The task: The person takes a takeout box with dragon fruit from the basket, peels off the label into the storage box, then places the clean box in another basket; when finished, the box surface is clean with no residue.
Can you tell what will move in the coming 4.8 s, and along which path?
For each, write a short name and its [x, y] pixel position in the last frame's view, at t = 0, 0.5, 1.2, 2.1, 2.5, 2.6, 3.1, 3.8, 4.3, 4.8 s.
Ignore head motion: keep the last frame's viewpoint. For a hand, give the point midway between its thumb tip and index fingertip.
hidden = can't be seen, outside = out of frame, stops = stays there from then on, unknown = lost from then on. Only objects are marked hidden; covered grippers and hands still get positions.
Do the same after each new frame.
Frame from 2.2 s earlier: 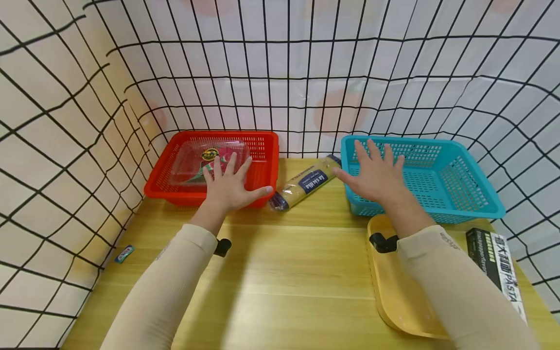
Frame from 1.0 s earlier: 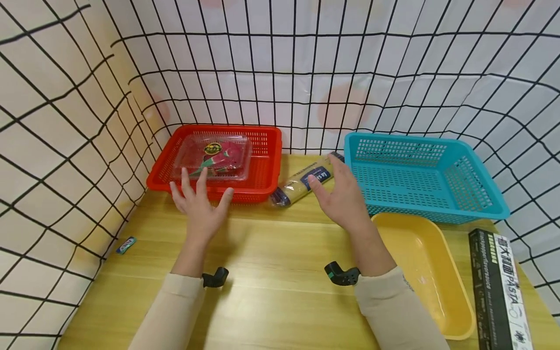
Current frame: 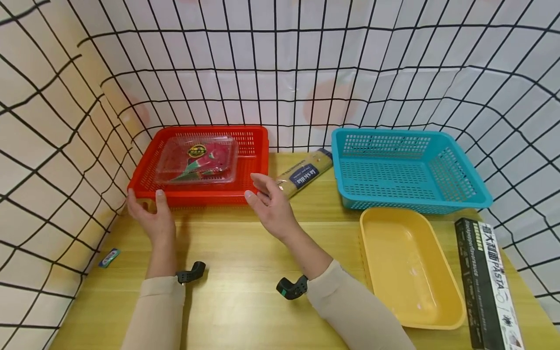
clear plastic takeout box with dragon fruit: [198, 160] [198, 160] [198, 160] [198, 160] [198, 159] [198, 159] [196, 159] [199, 159] [202, 157] [204, 140]
round black and yellow label sticker: [197, 151] [197, 151] [197, 151] [197, 151] [197, 150] [197, 150] [196, 150] [197, 150] [197, 149] [204, 129]
right hand: [253, 184] [237, 168] [228, 151] [227, 154] [227, 157] [227, 158] [227, 159] [227, 157] [228, 151] [242, 139]

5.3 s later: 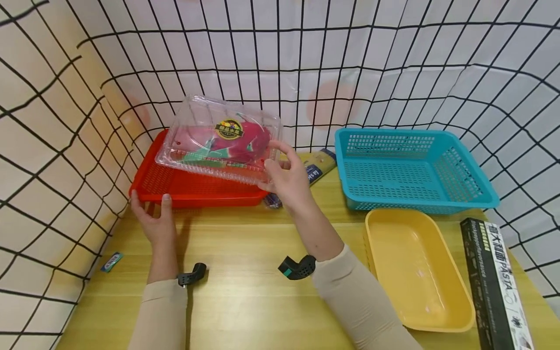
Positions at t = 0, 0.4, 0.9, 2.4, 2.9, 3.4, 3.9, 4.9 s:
clear plastic takeout box with dragon fruit: [221, 142] [247, 163] [271, 195] [292, 245] stops
round black and yellow label sticker: [228, 129] [259, 151] [280, 187] [293, 235] stops
left hand: [155, 192] [155, 192] [155, 192] [154, 192] [153, 192] [153, 187] [211, 193] [264, 226]
right hand: [271, 151] [300, 178] [324, 211] [336, 247] [345, 242] [346, 230] [317, 218] [289, 225]

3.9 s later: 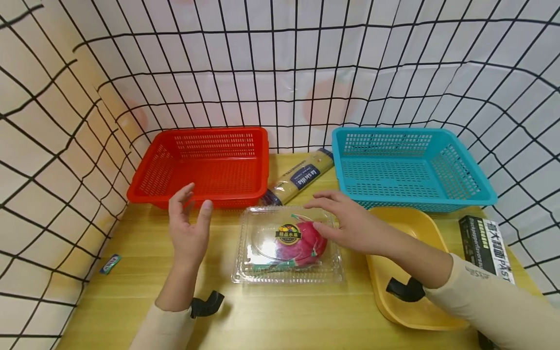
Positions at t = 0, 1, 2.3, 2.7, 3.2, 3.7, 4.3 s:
round black and yellow label sticker: [289, 234] [289, 234] [290, 236] [291, 237] [291, 234] [291, 228] [322, 225]
left hand: [207, 193] [261, 226] [260, 229] stops
right hand: [313, 218] [286, 225] [291, 226] [292, 226] [295, 222] [293, 217] [327, 214]

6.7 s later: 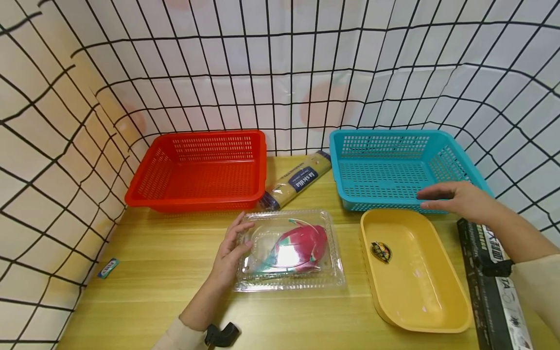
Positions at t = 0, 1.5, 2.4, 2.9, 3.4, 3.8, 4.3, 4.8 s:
clear plastic takeout box with dragon fruit: [290, 251] [290, 248] [313, 194] [343, 168] [364, 158] [370, 158] [373, 166] [375, 167]
left hand: [257, 233] [249, 230] [265, 184] [303, 153] [332, 136] [347, 132] [363, 138] [370, 146]

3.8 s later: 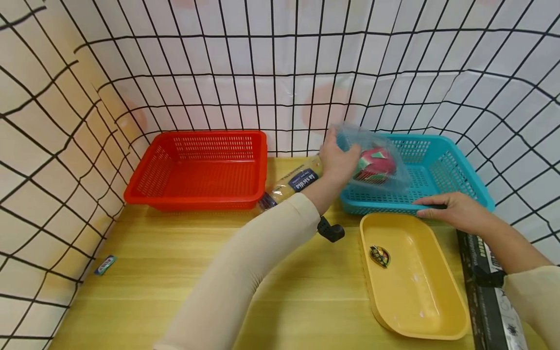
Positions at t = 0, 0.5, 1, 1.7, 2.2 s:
clear plastic takeout box with dragon fruit: [371, 161] [374, 170] [376, 170] [389, 171] [388, 170]
left hand: [348, 135] [365, 141] [371, 149] [377, 157] [371, 161]

